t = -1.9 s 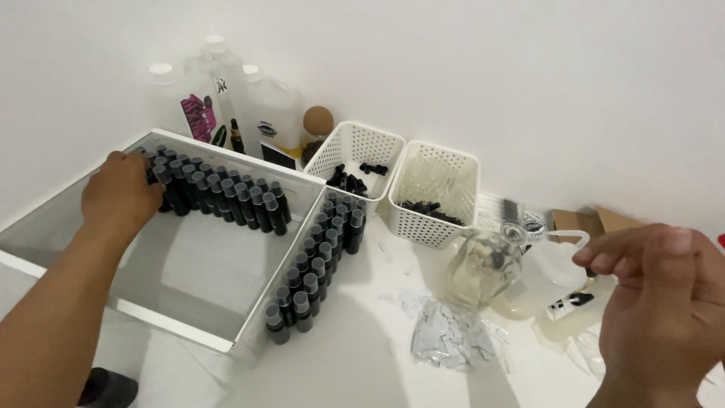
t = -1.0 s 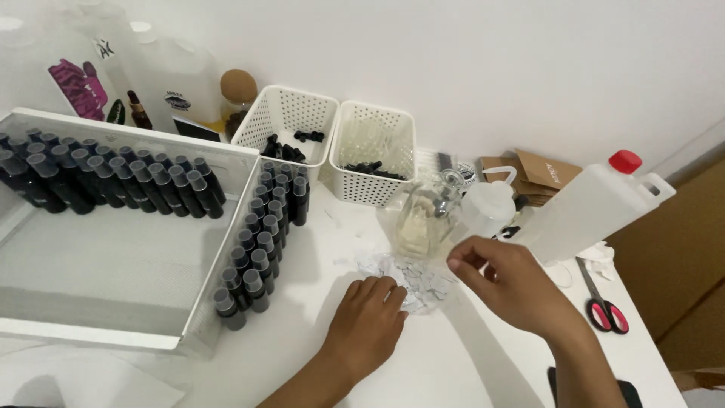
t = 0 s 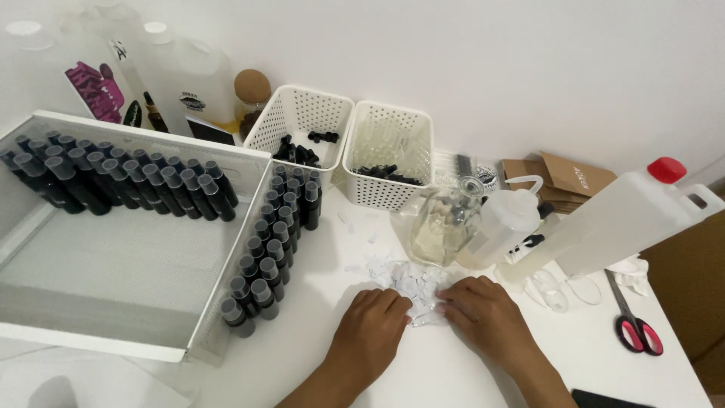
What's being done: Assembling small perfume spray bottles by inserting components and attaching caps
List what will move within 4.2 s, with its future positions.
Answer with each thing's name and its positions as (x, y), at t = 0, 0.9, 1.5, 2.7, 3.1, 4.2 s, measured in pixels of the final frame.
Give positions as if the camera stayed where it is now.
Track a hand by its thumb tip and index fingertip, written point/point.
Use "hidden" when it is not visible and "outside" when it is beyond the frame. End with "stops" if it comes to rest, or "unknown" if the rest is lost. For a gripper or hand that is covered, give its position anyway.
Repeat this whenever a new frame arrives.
small logo sticker: hidden (473, 289) (378, 274) (429, 202) (429, 169) (425, 171)
left hand: (401, 315)/(405, 314) (407, 314)/(411, 300) (377, 279)/(382, 285) (426, 199)/(425, 194) (422, 165)/(423, 167) (414, 172)/(422, 162)
right hand: (441, 308)/(438, 294) (478, 284)/(475, 280) (392, 283)/(382, 276) (440, 211)/(428, 195) (437, 170)/(431, 172) (432, 176)/(429, 172)

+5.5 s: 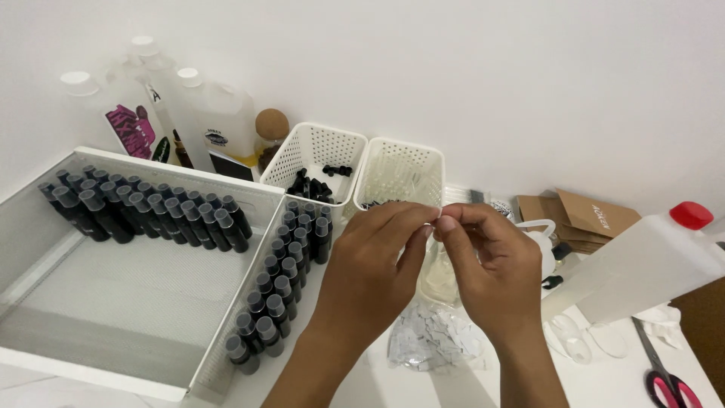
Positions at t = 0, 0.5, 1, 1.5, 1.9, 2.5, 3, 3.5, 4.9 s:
small logo sticker: (438, 215) (443, 214) (442, 215) (433, 217) (433, 223) (426, 225) (387, 206) (385, 204) (423, 215)
left hand: (422, 227)/(433, 213) (427, 231)/(441, 215) (425, 231)/(440, 217) (418, 225)/(428, 219) (423, 227)/(428, 222) (417, 225)/(416, 227) (378, 207)/(381, 214) (375, 204)/(377, 210) (402, 208)/(416, 201)
right hand: (446, 222)/(442, 220) (451, 221)/(447, 216) (450, 222)/(447, 218) (439, 223)/(434, 223) (441, 224)/(439, 231) (437, 230)/(437, 236) (410, 263)/(407, 276) (418, 240)/(411, 239) (447, 219)/(440, 223)

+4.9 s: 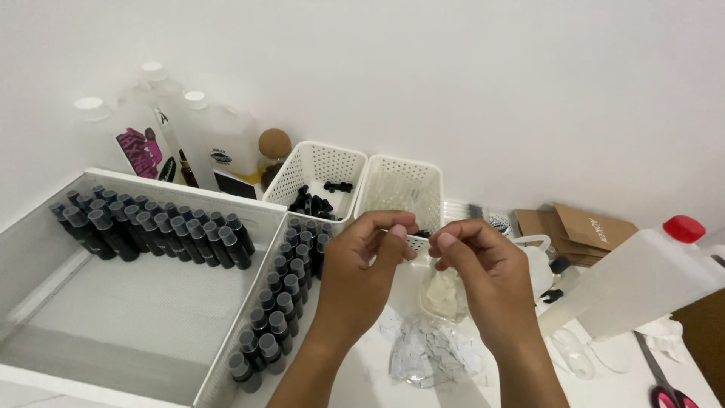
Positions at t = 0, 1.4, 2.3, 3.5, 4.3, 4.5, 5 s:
black spray bottle with clear cap: (244, 373) (244, 373) (245, 381) (424, 237) (394, 198) (399, 204) (407, 208)
small logo sticker: (420, 235) (419, 234) (460, 230) (429, 238) (447, 215) (442, 219) (423, 224)
left hand: (400, 228)/(413, 221) (408, 233)/(410, 237) (240, 371)/(241, 348) (403, 198)/(393, 186) (401, 215)/(392, 202) (404, 219)/(400, 212) (387, 213)/(409, 216)
right hand: (444, 238)/(437, 242) (433, 238)/(430, 241) (473, 230)/(472, 224) (431, 260)/(457, 206) (461, 221)/(458, 211) (459, 221)/(448, 223) (440, 227)/(432, 227)

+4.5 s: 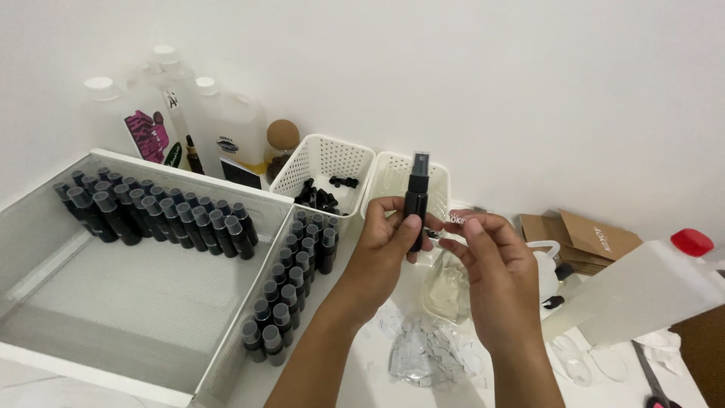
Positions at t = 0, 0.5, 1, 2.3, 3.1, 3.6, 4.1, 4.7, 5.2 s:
black spray bottle with clear cap: (416, 202) (423, 207) (431, 212) (433, 210) (415, 210) (430, 211) (431, 210) stops
small logo sticker: (455, 220) (435, 224) (430, 226) (430, 227) (424, 237) (428, 231) stops
left hand: (416, 218)/(411, 210) (398, 210)/(420, 215) (412, 220)/(421, 213) (420, 230)/(420, 213) (402, 214)/(426, 214) (416, 233)/(440, 213) (419, 234)/(442, 212) (420, 228)/(445, 211) (422, 226)/(445, 208)
right hand: (472, 223)/(461, 224) (452, 228)/(443, 228) (445, 229)/(440, 232) (446, 230)/(443, 231) (441, 242)/(434, 243) (444, 237)/(436, 237) (445, 237)/(439, 237) (445, 235)/(437, 235) (449, 232)/(442, 227)

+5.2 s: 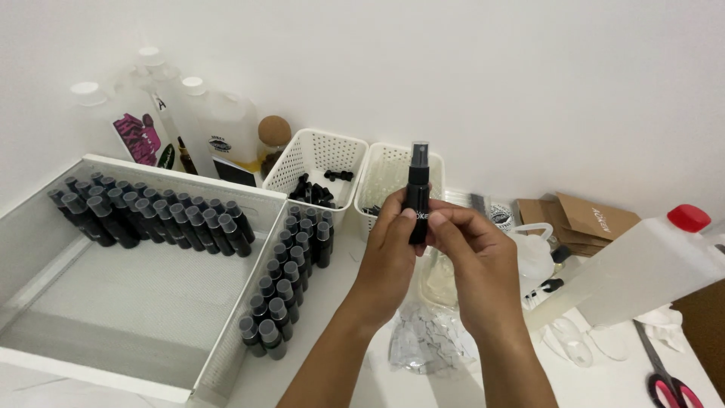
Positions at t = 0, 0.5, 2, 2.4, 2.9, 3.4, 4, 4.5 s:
black spray bottle with clear cap: (418, 193) (421, 190) (399, 176) (437, 178) (529, 222) (541, 233) (335, 264) (131, 232)
small logo sticker: (420, 215) (421, 216) hidden hidden hidden (540, 274) (343, 276) hidden
left hand: (409, 213)/(432, 194) (411, 212)/(434, 187) (401, 195)/(423, 185) (425, 216)/(426, 155) (487, 263)/(516, 188) (522, 283)/(538, 214) (332, 251)/(326, 229) (120, 226)/(115, 224)
right hand: (436, 218)/(430, 213) (435, 217)/(432, 219) (463, 212)/(438, 204) (459, 222)/(452, 183) (524, 269)/(543, 206) (571, 253)/(549, 209) (470, 276)/(456, 238) (528, 271)/(510, 224)

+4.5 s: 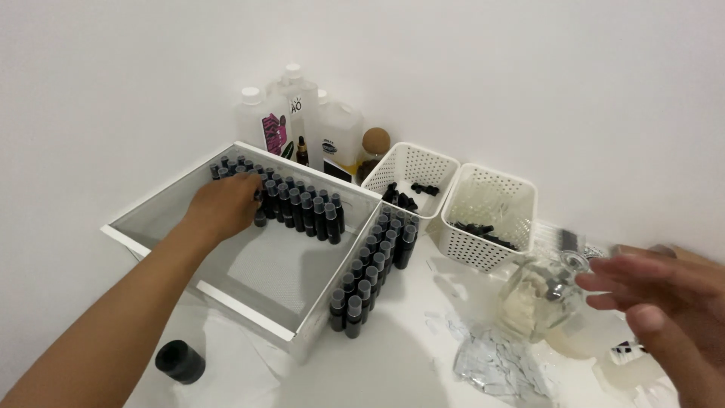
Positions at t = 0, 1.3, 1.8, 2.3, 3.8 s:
left hand: (254, 202)/(250, 200) (362, 245)/(362, 235) (405, 305)/(397, 302) (411, 311)/(409, 299) (535, 305)/(544, 296)
right hand: (638, 306)/(621, 257) (619, 320)/(616, 332) (557, 384)/(554, 395) (521, 385)/(516, 369) (567, 294)/(568, 296)

